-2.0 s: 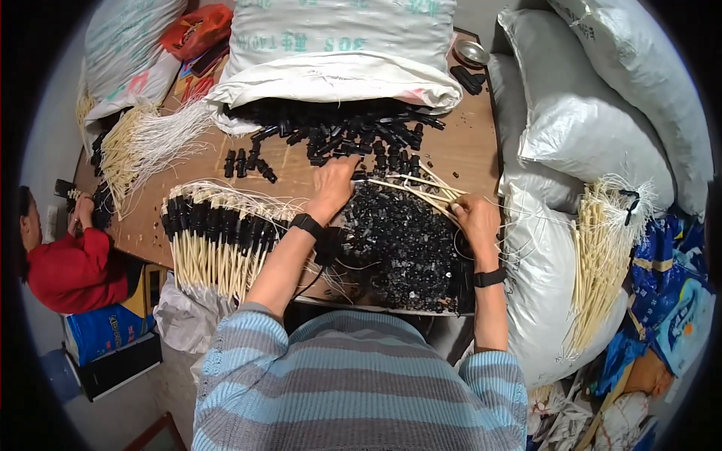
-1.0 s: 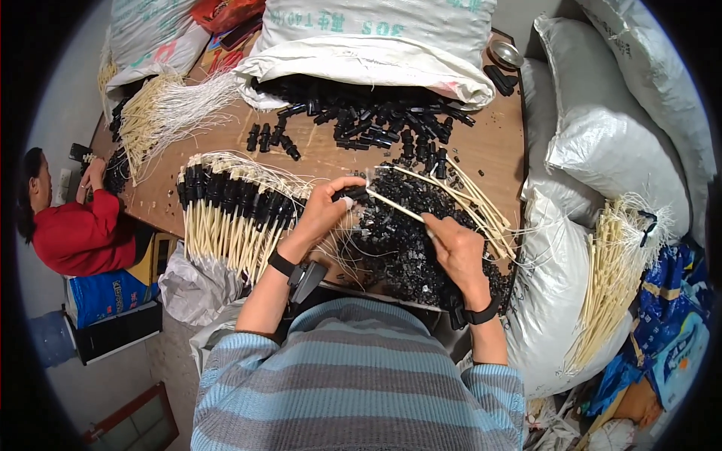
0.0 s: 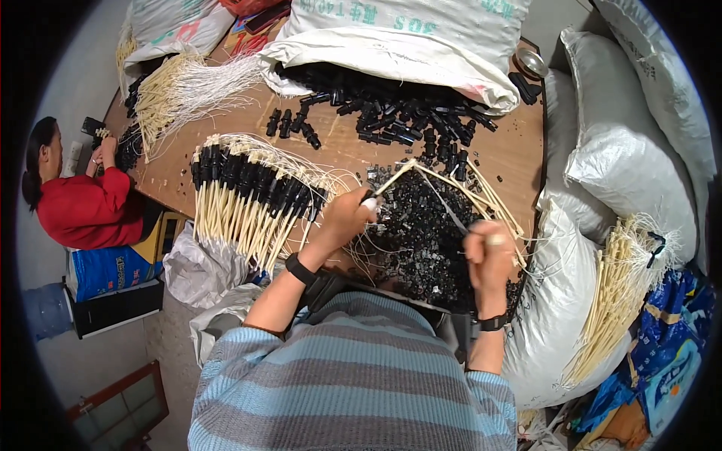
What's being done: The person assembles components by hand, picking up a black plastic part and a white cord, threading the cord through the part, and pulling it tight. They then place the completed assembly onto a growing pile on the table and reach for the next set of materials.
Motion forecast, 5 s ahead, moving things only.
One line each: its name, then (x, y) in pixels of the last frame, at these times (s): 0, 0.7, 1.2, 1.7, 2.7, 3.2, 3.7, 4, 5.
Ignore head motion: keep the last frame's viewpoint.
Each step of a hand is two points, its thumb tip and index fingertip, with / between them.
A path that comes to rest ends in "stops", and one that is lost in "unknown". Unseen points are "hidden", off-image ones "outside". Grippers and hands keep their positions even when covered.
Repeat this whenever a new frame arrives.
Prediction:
black plastic tube fitting: (368, 196) (393, 216) (405, 231) (408, 229) (413, 225) (402, 218) (403, 220) (399, 216) (408, 229)
cream plastic rod with white cord: (393, 179) (422, 213) (451, 241) (432, 237) (396, 230) (349, 222) (417, 223) (411, 218) (439, 228)
left hand: (369, 202)/(373, 205) (379, 223)/(396, 210) (392, 239)/(411, 219) (396, 236)/(400, 236) (400, 208)/(407, 204) (410, 219)/(418, 214) (410, 221)/(418, 206) (405, 215)/(411, 209) (400, 233)/(411, 220)
right hand: (483, 240)/(473, 229) (422, 230)/(421, 223) (410, 242)/(411, 233) (411, 243)/(407, 232) (427, 224)/(425, 227) (420, 226)/(414, 225) (419, 225)/(417, 224) (415, 228)/(417, 225) (422, 238)/(421, 225)

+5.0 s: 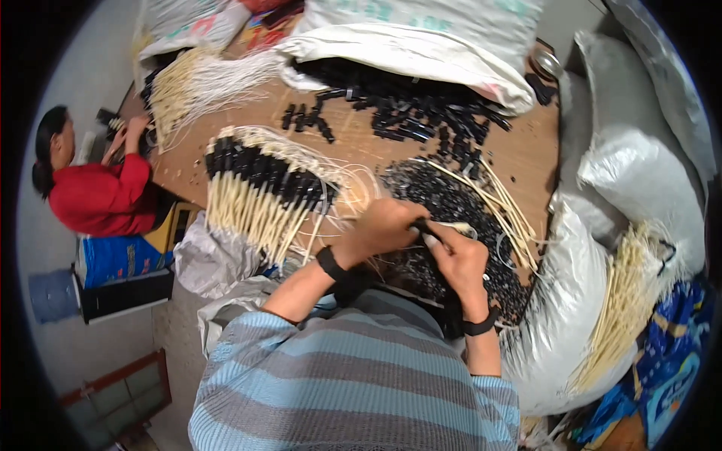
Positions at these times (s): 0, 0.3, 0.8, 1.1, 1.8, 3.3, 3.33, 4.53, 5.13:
cream plastic rod with white cord: (451, 227) (426, 224) hidden hidden hidden hidden hidden hidden hidden
black plastic tube fitting: hidden hidden hidden (392, 145) (395, 184) (401, 215) (401, 214) (410, 231) (416, 235)
cream plastic rod with white cord: hidden hidden hidden (469, 188) (432, 204) (428, 197) (428, 197) (432, 226) (349, 223)
left hand: (412, 230)/(424, 217) (394, 226)/(402, 216) (358, 176)/(364, 148) (383, 148)/(393, 137) (393, 191)/(397, 182) (410, 227)/(415, 218) (408, 227)/(413, 217) (396, 234)/(414, 219) (398, 237)/(419, 223)
right hand: (434, 236)/(434, 223) (415, 228)/(424, 211) (447, 221)/(453, 209) (501, 209)/(504, 203) (453, 228)/(451, 215) (411, 243)/(417, 232) (413, 242)/(418, 232) (427, 239)/(426, 232) (429, 238)/(428, 238)

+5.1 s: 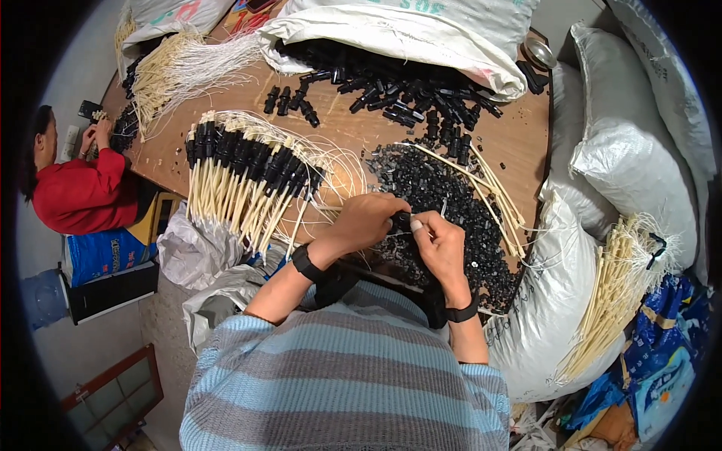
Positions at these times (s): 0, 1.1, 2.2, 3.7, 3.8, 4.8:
black plastic tube fitting: (402, 221) (382, 212) (415, 209) (315, 168) (296, 166) hidden
cream plastic rod with white cord: (333, 209) (442, 227) hidden (344, 146) (314, 146) hidden
left hand: (383, 223)/(405, 209) (392, 218)/(396, 209) (407, 204)/(425, 188) (310, 168)/(314, 159) (296, 168)/(296, 155) (388, 149)/(395, 133)
right hand: (415, 223)/(415, 223) (409, 227)/(409, 217) (413, 209)/(409, 211) (425, 188)/(430, 174) (417, 193)/(421, 178) (476, 191)/(478, 185)

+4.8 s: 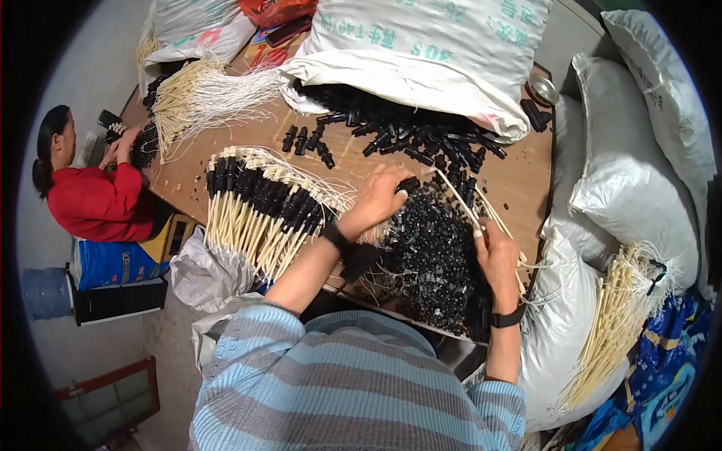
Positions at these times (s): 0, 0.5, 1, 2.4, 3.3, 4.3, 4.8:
black plastic tube fitting: (407, 186) (394, 232) (400, 228) (408, 251) (417, 261) (409, 248) (404, 240)
cream plastic rod with white cord: (458, 197) (430, 252) (420, 213) hidden (388, 258) (361, 250) (346, 246)
left hand: (398, 191)/(404, 175) (391, 225)/(405, 222) (398, 237)/(398, 233) (395, 262)/(414, 244) (378, 189)/(386, 180) (414, 250)/(430, 243) (403, 240)/(409, 234)
right hand: (479, 231)/(481, 225) (451, 269)/(451, 258) (420, 264)/(426, 257) (414, 260)/(413, 254) (431, 258)/(428, 257) (422, 251)/(420, 246) (423, 254)/(424, 247)

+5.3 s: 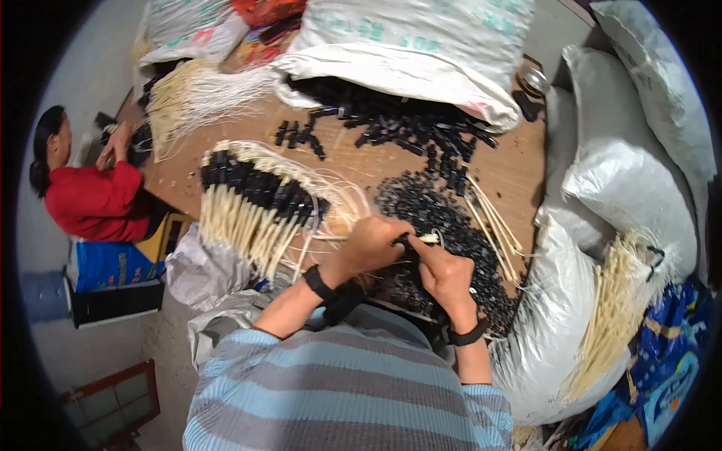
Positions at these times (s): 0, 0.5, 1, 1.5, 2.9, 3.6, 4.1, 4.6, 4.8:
black plastic tube fitting: (404, 240) (385, 232) (240, 161) hidden (342, 216) (266, 179) hidden hidden hidden
cream plastic rod with white cord: (426, 238) (387, 238) (224, 205) hidden (360, 205) hidden hidden hidden hidden
black plastic tube fitting: hidden hidden hidden hidden hidden hidden hidden (438, 175) (421, 177)
left hand: (399, 244)/(413, 232) (367, 236)/(376, 225) (246, 171)/(233, 150) (270, 219)/(261, 199) (338, 225)/(347, 194) (270, 190)/(263, 168) (365, 213)/(380, 196) (426, 171)/(445, 167) (406, 170)/(426, 169)
right hand: (429, 256)/(419, 239) (387, 238)/(392, 219) (331, 248)/(329, 233) (300, 158)/(310, 154) (365, 211)/(359, 206) (342, 280)/(332, 249) (389, 259)/(389, 239) (503, 233)/(507, 228) (496, 238)/(499, 231)

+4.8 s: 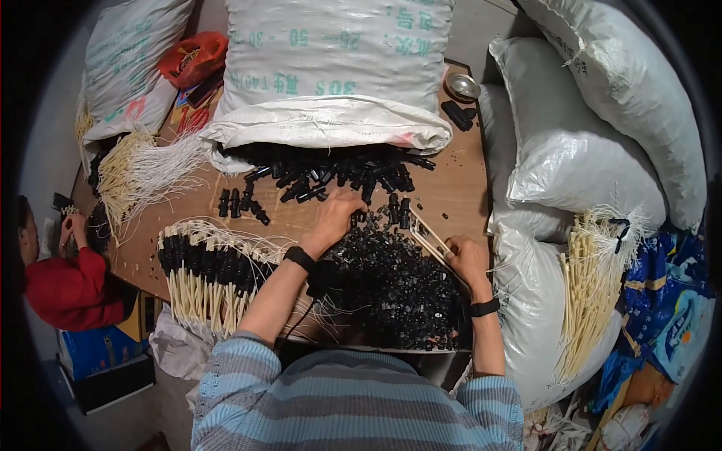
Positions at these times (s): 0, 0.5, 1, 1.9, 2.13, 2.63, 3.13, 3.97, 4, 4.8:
black plastic tube fitting: (359, 216) (351, 230) (322, 243) (370, 283) (331, 272) (347, 276) (355, 282) hidden hidden (367, 298)
cream plastic rod with white cord: (431, 247) (394, 245) (379, 258) (394, 293) (353, 262) (368, 255) (374, 276) hidden hidden (335, 300)
left hand: (343, 213)/(363, 207) (345, 236)/(358, 219) (327, 250)/(324, 233) (353, 292)/(370, 277) (333, 281)/(328, 272) (355, 287)/(357, 276) (341, 288)/(355, 272) (351, 303)/(354, 301) (350, 301)/(354, 299) (317, 256)/(322, 242)
right hand: (448, 253)/(449, 245) (423, 273)/(420, 259) (408, 284)/(406, 272) (399, 286)/(400, 257) (425, 279)/(424, 277) (370, 299)/(372, 289) (375, 288)/(373, 282) (362, 304)/(359, 300) (363, 303)/(360, 299) (377, 292)/(375, 292)

